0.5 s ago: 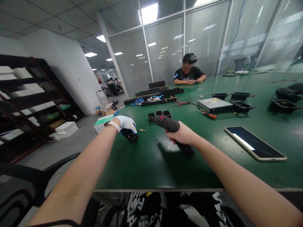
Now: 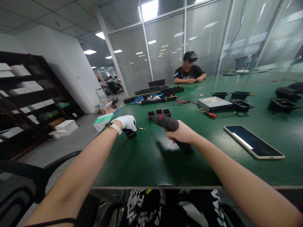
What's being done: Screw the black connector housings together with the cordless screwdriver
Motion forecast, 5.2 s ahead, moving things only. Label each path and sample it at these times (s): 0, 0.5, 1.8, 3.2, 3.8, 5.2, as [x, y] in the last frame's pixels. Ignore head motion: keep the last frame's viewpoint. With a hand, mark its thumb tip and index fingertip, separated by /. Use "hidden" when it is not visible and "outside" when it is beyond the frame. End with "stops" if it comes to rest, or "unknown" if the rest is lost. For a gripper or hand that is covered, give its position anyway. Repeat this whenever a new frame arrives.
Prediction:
black cordless screwdriver: [172, 127] [173, 128] [169, 134] stops
black connector housing: [130, 133] hidden [136, 131] [134, 131] stops
right hand: [168, 138]/[168, 135] [168, 138]/[168, 135] [169, 147]/[164, 143] stops

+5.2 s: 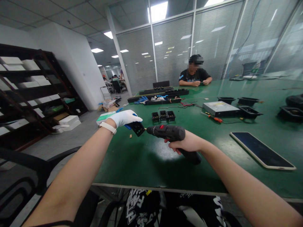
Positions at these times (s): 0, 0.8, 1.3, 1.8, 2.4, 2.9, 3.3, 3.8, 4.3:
black cordless screwdriver: [173, 136] [173, 135] [174, 135] [182, 125] [184, 122] [184, 124] stops
black connector housing: [137, 129] [137, 129] [137, 129] [148, 133] [161, 138] stops
right hand: [171, 149]/[167, 143] [171, 149]/[167, 143] [171, 148]/[168, 144] [173, 132]/[172, 128] [174, 129]/[176, 124] [172, 130]/[174, 126] [172, 130]/[174, 127] stops

